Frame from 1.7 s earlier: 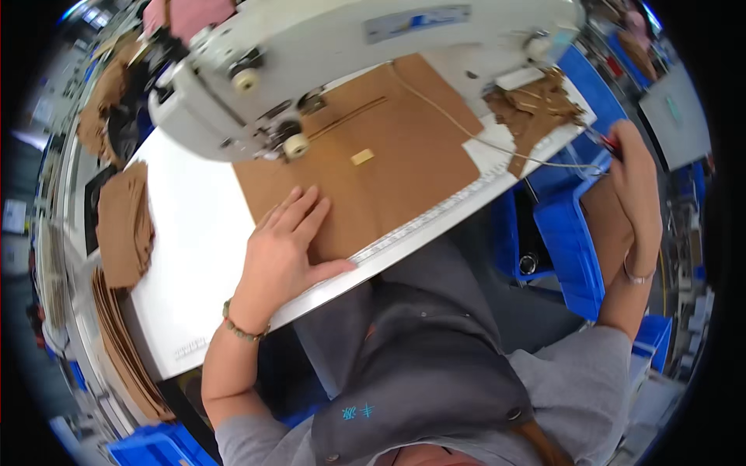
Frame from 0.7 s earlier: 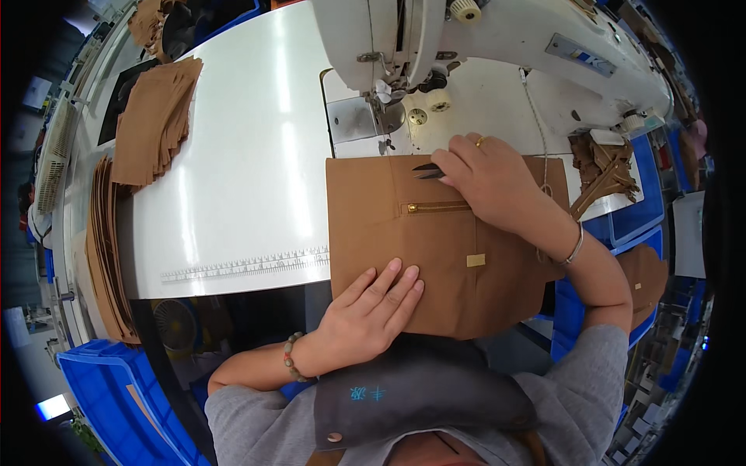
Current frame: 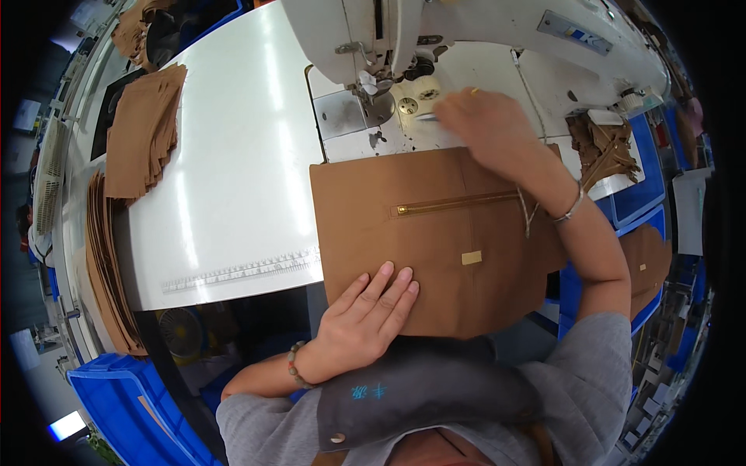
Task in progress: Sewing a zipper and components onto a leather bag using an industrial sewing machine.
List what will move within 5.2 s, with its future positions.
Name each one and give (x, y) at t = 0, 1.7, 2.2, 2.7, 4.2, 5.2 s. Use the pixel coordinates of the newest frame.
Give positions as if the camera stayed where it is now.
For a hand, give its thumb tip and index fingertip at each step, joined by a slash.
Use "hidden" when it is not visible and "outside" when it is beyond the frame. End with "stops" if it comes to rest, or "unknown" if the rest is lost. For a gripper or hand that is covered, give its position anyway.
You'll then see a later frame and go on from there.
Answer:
brown bag panel with sewn-in zipper: (434, 239) (649, 264) stops
brown zipper with gold teeth: hidden (578, 159) (582, 166) (519, 206) (434, 177) (429, 192)
small brown lining piece: hidden hidden hidden (127, 137) (400, 204) (385, 196)
left hand: (392, 307)/(411, 285) (296, 245)/(278, 220) (315, 256)/(303, 225) (191, 186)/(184, 171) (329, 123)/(339, 110) (340, 165)/(349, 146)
right hand: (454, 123)/(449, 115) (621, 194)/(624, 179) (605, 165)/(604, 149) (523, 194)/(521, 184) (417, 154)/(397, 149) (398, 177)/(377, 135)

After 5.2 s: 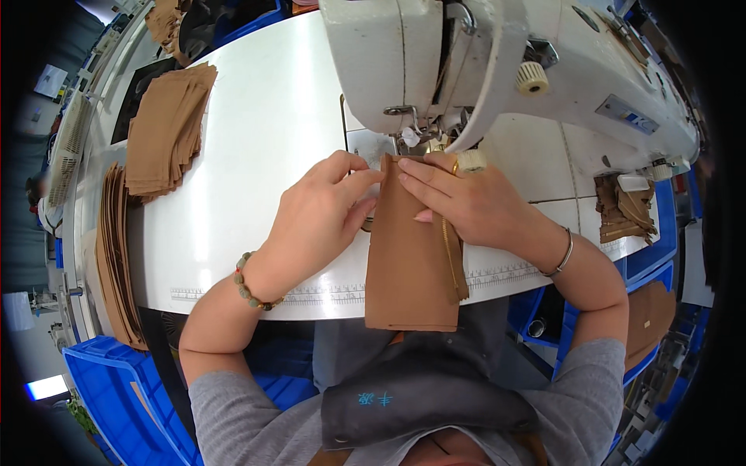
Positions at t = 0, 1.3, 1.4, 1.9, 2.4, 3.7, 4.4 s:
brown zipper with gold teeth: (450, 239) (443, 226) (445, 225) (444, 215) (447, 218) (452, 244) (420, 241)
small brown lining piece: (408, 247) (430, 255) (435, 252) (433, 241) (435, 235) (426, 234) (436, 222)
left hand: (366, 203)/(377, 185) (392, 218)/(399, 172) (392, 215)/(398, 168) (393, 205)/(397, 156) (387, 287)/(408, 255) (412, 244)/(400, 181) (392, 241)/(399, 182)
right hand: (422, 221)/(407, 177) (436, 192)/(425, 178) (436, 186)/(425, 171) (436, 174)/(423, 160) (435, 187)/(406, 174) (451, 242)/(435, 211) (421, 246)/(419, 236)

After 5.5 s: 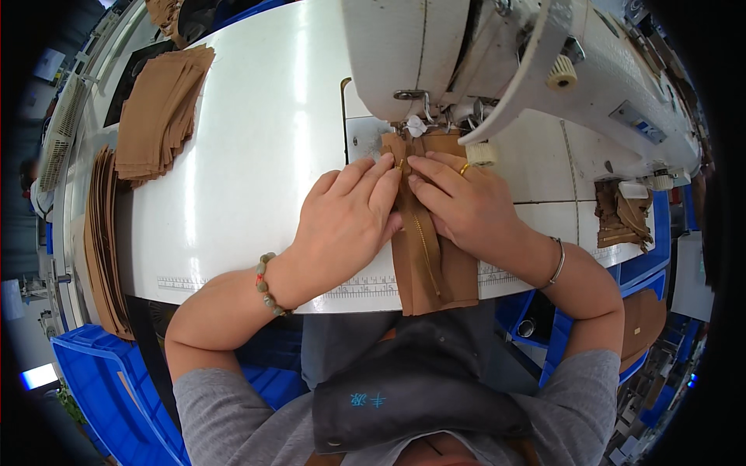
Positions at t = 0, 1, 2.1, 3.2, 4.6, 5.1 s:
brown zipper with gold teeth: (420, 231) (417, 226) (424, 231) (426, 219) (411, 217) (410, 223)
left hand: (383, 217)/(396, 169) (383, 215)/(402, 173) (396, 221)/(414, 175) (395, 215)/(416, 180) (406, 307)/(420, 259) (386, 334)/(388, 301)
right hand: (425, 212)/(416, 182) (429, 223)/(425, 190) (440, 231)/(438, 198) (443, 243)/(439, 209) (409, 229)/(403, 175) (413, 267)/(405, 178)

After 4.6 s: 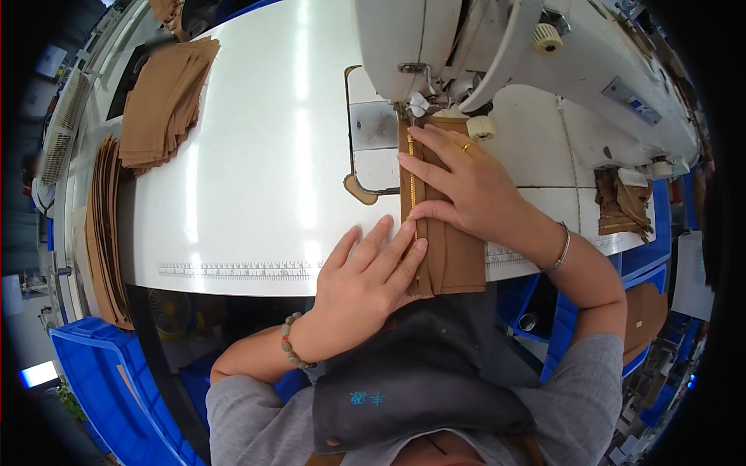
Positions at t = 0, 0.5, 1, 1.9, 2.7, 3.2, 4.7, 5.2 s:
brown zipper with gold teeth: (414, 200) (412, 206) (420, 207) (420, 207) (417, 244) (414, 267) (414, 213) (415, 211)
small brown lining piece: (445, 216) (442, 211) (444, 207) (444, 205) (474, 268) (478, 268) hidden hidden
brown bag panel with zipper slot: hidden hidden (92, 242) (62, 207) (376, 272) (382, 266) (377, 219) (376, 218)
left hand: (409, 292)/(423, 242) (389, 320)/(391, 284) (97, 238)/(92, 235) (48, 228)/(48, 233) (424, 294)/(451, 231) (392, 187)/(404, 141) (389, 176)/(394, 133) (386, 174)/(401, 137)
right hand: (411, 212)/(405, 159) (416, 251)/(407, 162) (425, 245)/(414, 153) (425, 245)/(415, 152) (425, 203)/(408, 145) (418, 230)/(417, 163) (433, 218)/(412, 171) (433, 215)/(412, 168)

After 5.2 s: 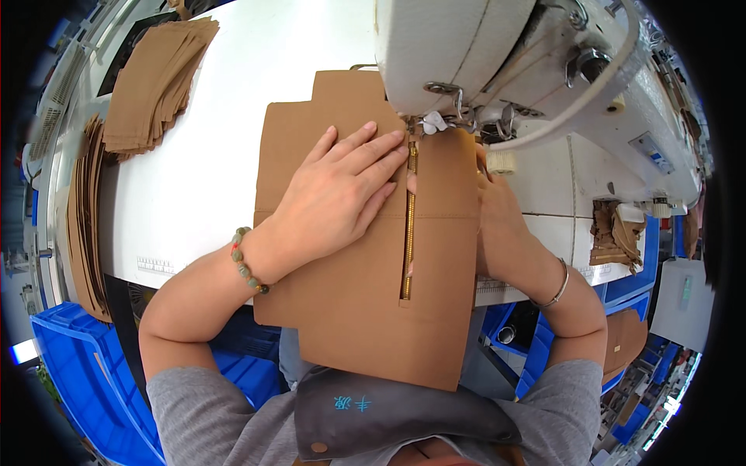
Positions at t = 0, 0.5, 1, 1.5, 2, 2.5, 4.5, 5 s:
small brown lining piece: hidden (472, 292) (470, 290) (470, 292) (471, 294) hidden (479, 277) (479, 278)
left hand: (383, 186)/(404, 147) (384, 189)/(404, 152) (386, 189)/(402, 148) (384, 183)/(400, 140) (378, 186)/(402, 149) (381, 187)/(405, 149) (403, 193)/(407, 153) (405, 193)/(407, 152)
right hand: (427, 232)/(412, 182) (423, 235)/(406, 183) (427, 230)/(408, 179) (426, 226)/(407, 182) (425, 235)/(408, 179) (429, 232)/(411, 176) (425, 212)/(428, 156) (425, 214)/(427, 158)

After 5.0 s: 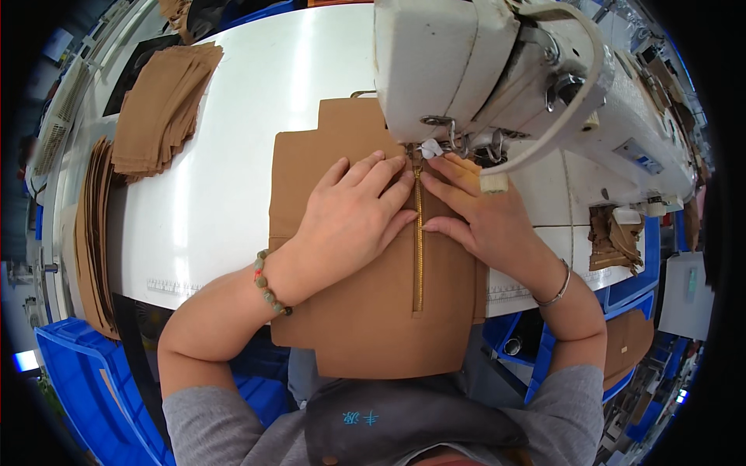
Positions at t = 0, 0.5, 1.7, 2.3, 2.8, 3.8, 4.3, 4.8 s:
brown zipper with gold teeth: (420, 239) (419, 238) (417, 236) (414, 236) (414, 234) (413, 218) (413, 218) (412, 207)
small brown lining piece: (480, 291) (481, 291) (480, 258) (480, 296) (478, 295) (476, 281) (476, 279) (478, 229)
left hand: (406, 213)/(407, 174) (408, 214)/(408, 174) (409, 222)/(407, 173) (403, 236)/(400, 181) (403, 245)/(404, 181) (402, 224)/(402, 164) (402, 222)/(399, 166) (388, 356)/(407, 290)
right hand: (426, 232)/(427, 179) (428, 229)/(429, 178) (503, 140)/(496, 130) (419, 254)/(423, 198) (418, 252)/(424, 199) (416, 234)/(425, 183) (422, 210)/(439, 181) (471, 261)/(478, 249)

